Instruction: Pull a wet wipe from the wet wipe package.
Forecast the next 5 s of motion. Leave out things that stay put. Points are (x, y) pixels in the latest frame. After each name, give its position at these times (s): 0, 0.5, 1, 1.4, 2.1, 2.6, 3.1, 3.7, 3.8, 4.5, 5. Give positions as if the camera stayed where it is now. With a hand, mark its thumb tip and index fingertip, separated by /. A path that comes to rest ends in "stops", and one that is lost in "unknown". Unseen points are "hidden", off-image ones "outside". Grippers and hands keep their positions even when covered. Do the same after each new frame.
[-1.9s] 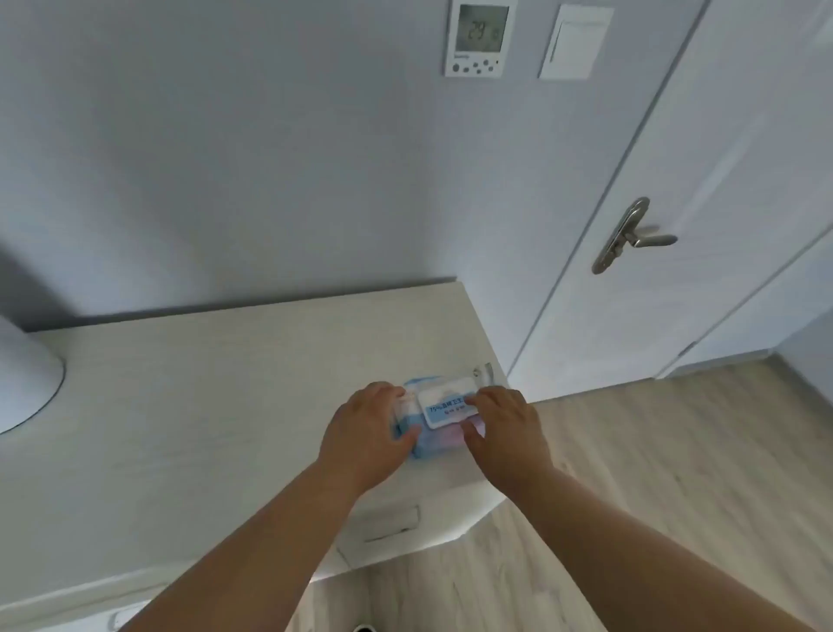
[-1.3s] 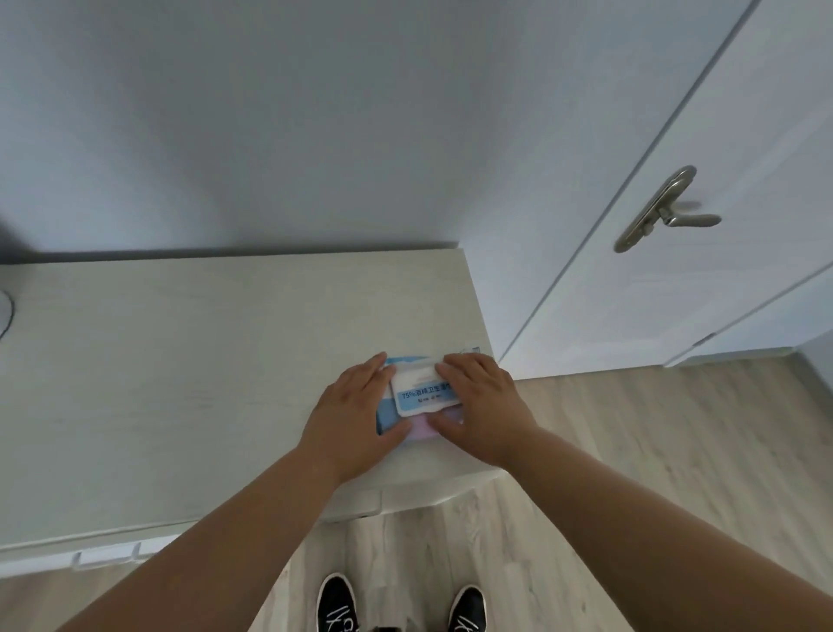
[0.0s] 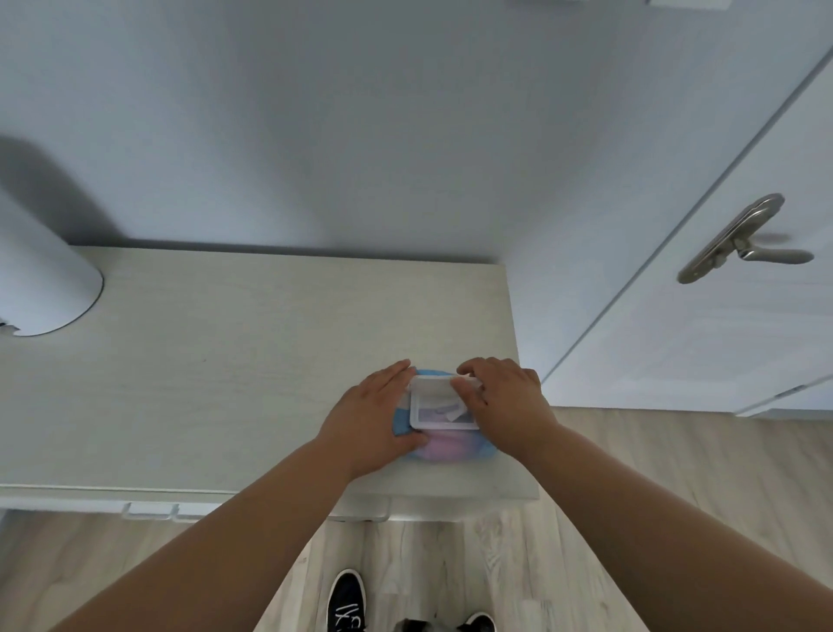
blue and pink wet wipe package: (442, 418) (449, 418) (446, 417) (448, 418) (468, 423) (468, 426) (464, 427) (455, 427) (455, 428) (444, 477) (467, 443)
white wet wipe: hidden hidden hidden (460, 401) (499, 394) (504, 395) (512, 431) (489, 492) (474, 524) (437, 603) (444, 631)
left hand: (427, 432)/(411, 361) (435, 440)/(413, 371) (436, 439)/(412, 371) (427, 421)/(412, 367) (443, 423)/(422, 358) (444, 425)/(435, 362) (439, 433)/(440, 378) (415, 458)/(447, 405) (412, 461)/(446, 407) (376, 511)/(381, 435) (450, 466)/(485, 400)
right hand: (460, 376)/(462, 375) (470, 362)/(479, 356) (474, 411)/(476, 399) (470, 406)/(471, 405) (541, 377)/(531, 390) (555, 363)/(546, 375) (549, 391)/(541, 405) (545, 494)/(530, 505) (537, 512)/(524, 522) (478, 576)/(463, 576) (481, 603)/(466, 622)

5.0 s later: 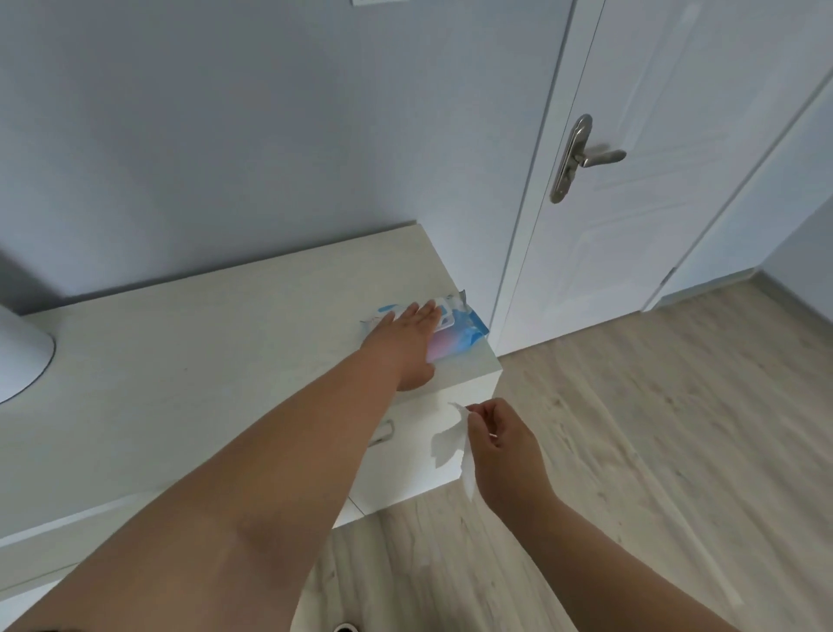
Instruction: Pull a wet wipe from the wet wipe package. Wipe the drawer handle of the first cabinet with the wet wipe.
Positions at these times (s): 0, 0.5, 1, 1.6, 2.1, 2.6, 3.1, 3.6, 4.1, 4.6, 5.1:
white wet wipe: (458, 443) (442, 395) (438, 413) (400, 552) (357, 555) (372, 468) (372, 453) (363, 446) (367, 449) (367, 442) (368, 441)
left hand: (427, 360)/(437, 303) (431, 380)/(435, 321) (417, 392)/(412, 347) (392, 526)/(396, 534) (338, 511)/(337, 519) (308, 461)/(330, 417) (323, 456)/(353, 402) (328, 446)/(355, 398) stops
right hand: (476, 414)/(470, 429) (468, 374)/(460, 381) (464, 392)/(456, 402) (424, 483)/(418, 489) (376, 510)/(378, 533) (396, 455)/(383, 460) (389, 458)/(368, 454) (384, 434)/(380, 439) (389, 443)/(374, 442) (375, 441)/(369, 445) (391, 430)/(378, 436)

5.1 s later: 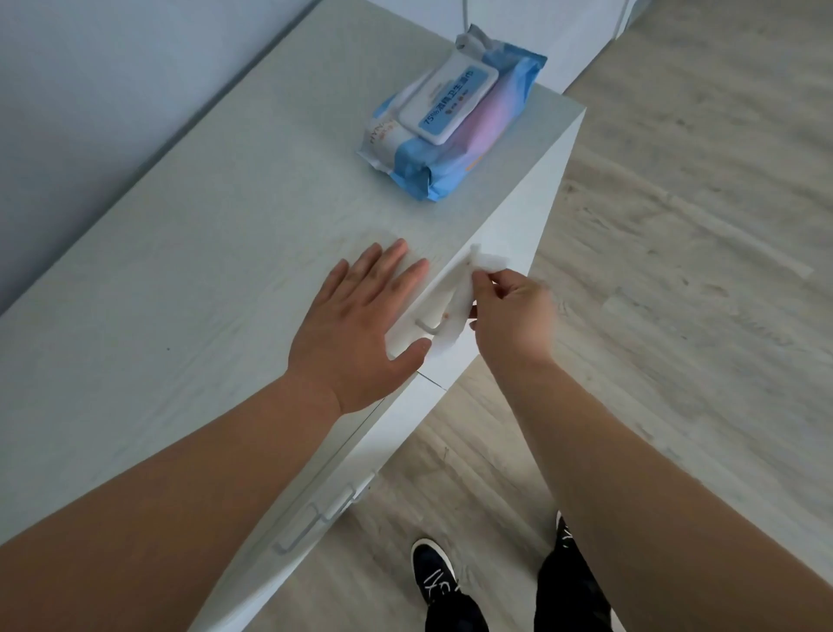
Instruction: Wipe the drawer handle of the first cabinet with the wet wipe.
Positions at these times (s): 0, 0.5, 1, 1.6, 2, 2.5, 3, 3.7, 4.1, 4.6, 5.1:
white wet wipe: (458, 302) (459, 310) (450, 305) (459, 297) (451, 303) (441, 310) (436, 313) (436, 310) (434, 311) stops
left hand: (420, 332)/(415, 257) (419, 334)/(415, 257) (418, 334)/(414, 257) (419, 335)/(415, 256) (417, 335)/(415, 257) (415, 336)/(416, 257) (412, 336)/(417, 258) (394, 340)/(417, 259) (395, 338)/(416, 258) (396, 331)/(415, 257) (397, 332)/(415, 257)
right hand: (480, 274)/(466, 290) (475, 271)/(478, 274) (463, 281)/(478, 270) (467, 288)/(469, 272) (465, 303)/(454, 295) (455, 314)/(439, 315) (431, 330)/(438, 346) (430, 326)/(425, 318) (425, 322)/(426, 323) (426, 321)/(420, 325) (433, 319)/(437, 335)

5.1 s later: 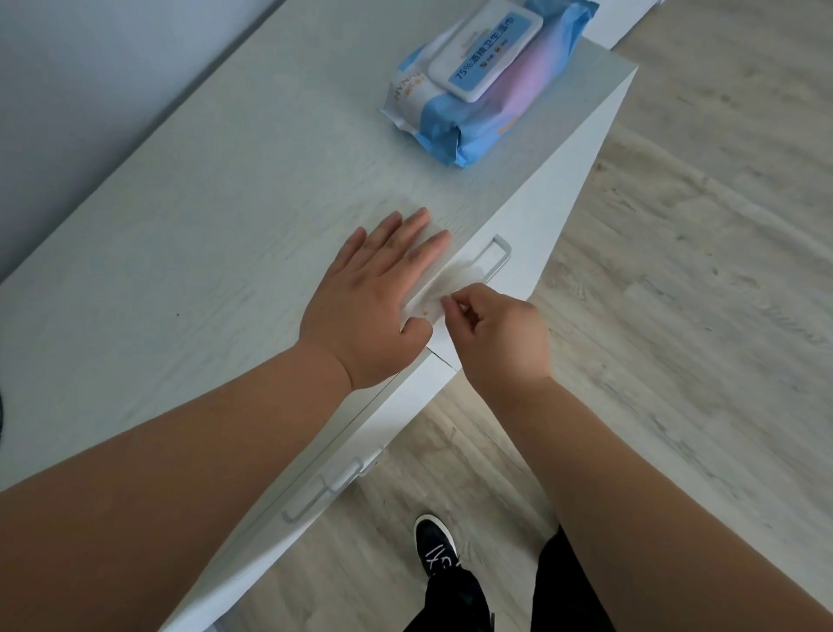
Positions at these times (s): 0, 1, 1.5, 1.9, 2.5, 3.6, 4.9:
white wet wipe: (446, 287) (444, 311) (438, 319) (442, 317) (460, 316) (494, 284) (482, 286)
left hand: (414, 307)/(437, 229) (419, 314)/(441, 227) (434, 301)/(441, 227) (433, 301)/(439, 227) (434, 304)/(440, 230) (459, 269)/(499, 202) (456, 275)/(500, 211)
right hand: (452, 296)/(455, 313) (445, 308)/(441, 324) (451, 311)/(448, 324) (456, 309)/(443, 315) (470, 302)/(458, 319) (501, 275)/(502, 279) (493, 277)/(487, 284)

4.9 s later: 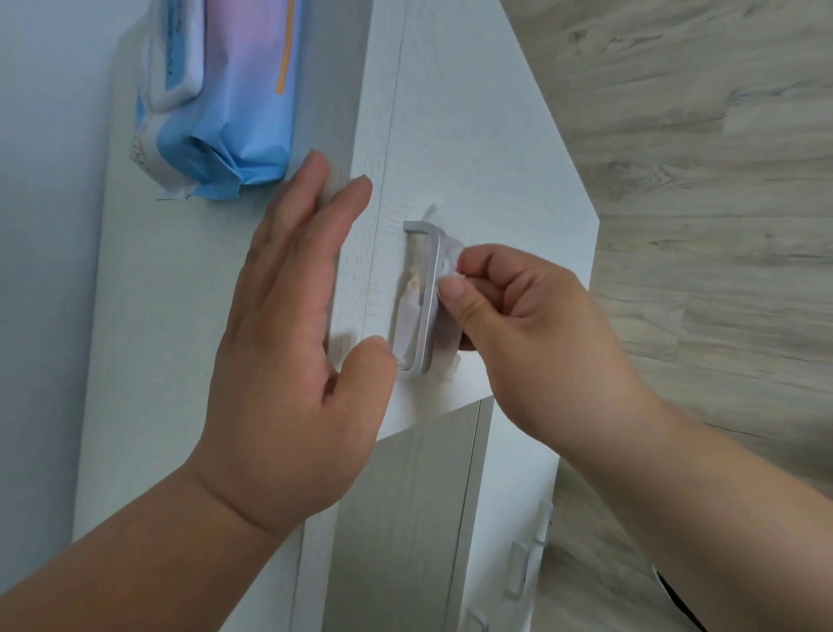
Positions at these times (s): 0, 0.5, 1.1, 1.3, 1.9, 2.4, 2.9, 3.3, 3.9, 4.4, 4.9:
white wet wipe: (436, 306) (436, 293) (431, 290) (434, 271) (423, 303) (423, 274) (429, 276) (429, 273) (433, 270) (427, 272) (428, 186)
left hand: (361, 332)/(354, 190) (361, 329)/(354, 194) (365, 327)/(356, 193) (366, 331)/(360, 197) (370, 319)/(365, 204) stops
right hand: (446, 280)/(437, 299) (447, 275)/(439, 294) (443, 259)/(438, 278) (445, 260)/(438, 271) (437, 282)/(433, 305) (422, 213)/(409, 226) (440, 224)/(410, 236) (449, 228)/(414, 238) (436, 224)/(427, 237) (427, 221)/(415, 229) (431, 202)/(426, 224)

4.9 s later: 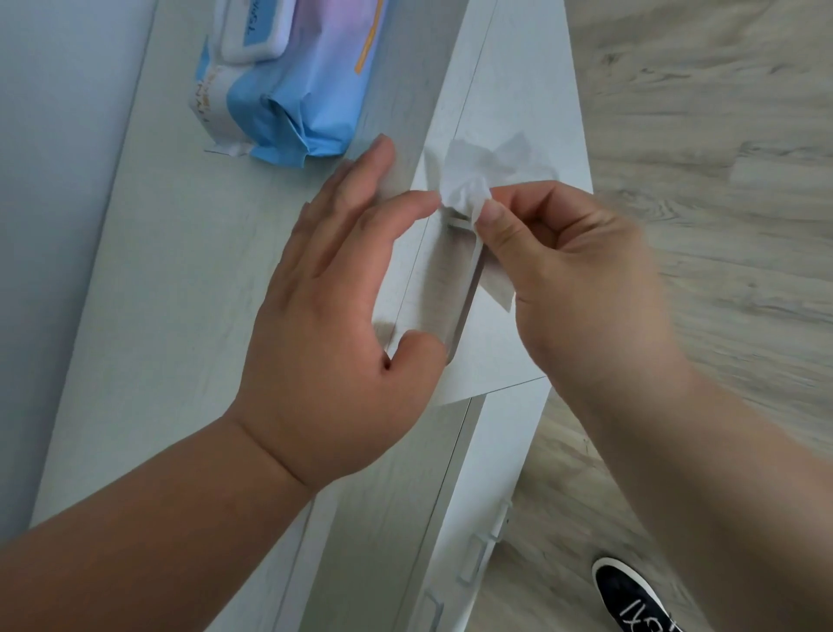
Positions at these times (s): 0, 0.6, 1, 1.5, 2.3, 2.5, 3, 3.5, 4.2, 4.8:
white wet wipe: (484, 189) (507, 192) (511, 208) (502, 259) (464, 338) (456, 364) (425, 393) (434, 370) (435, 411) (434, 408)
left hand: (404, 321)/(425, 200) (403, 322)/(422, 201) (407, 319)/(427, 198) (399, 309)/(431, 195) (389, 288)/(438, 189) (382, 286)/(433, 192) (378, 283)/(431, 192) (379, 285)/(433, 193) (415, 319)/(440, 198) (415, 324)/(442, 197)
right hand: (484, 205)/(474, 225) (506, 197)/(494, 215) (508, 225)/(502, 232) (490, 254)/(485, 276) (464, 322)/(463, 347) (443, 356)/(443, 386) (413, 354)/(433, 379) (406, 363)/(425, 393) (412, 372)/(409, 372) (408, 367)/(414, 371)

